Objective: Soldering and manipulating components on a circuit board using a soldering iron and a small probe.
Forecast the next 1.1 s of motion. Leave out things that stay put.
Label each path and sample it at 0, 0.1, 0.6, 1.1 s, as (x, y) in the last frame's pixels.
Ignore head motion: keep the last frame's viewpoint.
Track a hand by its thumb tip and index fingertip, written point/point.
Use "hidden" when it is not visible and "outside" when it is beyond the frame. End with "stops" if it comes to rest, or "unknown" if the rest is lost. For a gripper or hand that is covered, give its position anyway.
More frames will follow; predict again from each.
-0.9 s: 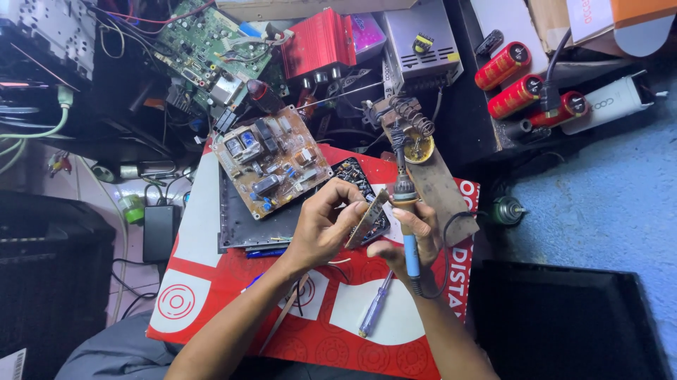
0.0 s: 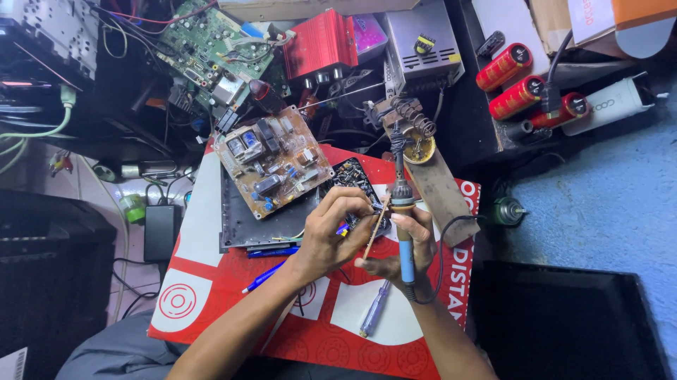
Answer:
blue-handled soldering iron: (403, 216) (402, 216) (416, 213) (415, 210)
right hand: (360, 263)/(391, 214) (355, 261)/(389, 213) (355, 258)/(412, 214) (356, 268)/(412, 214)

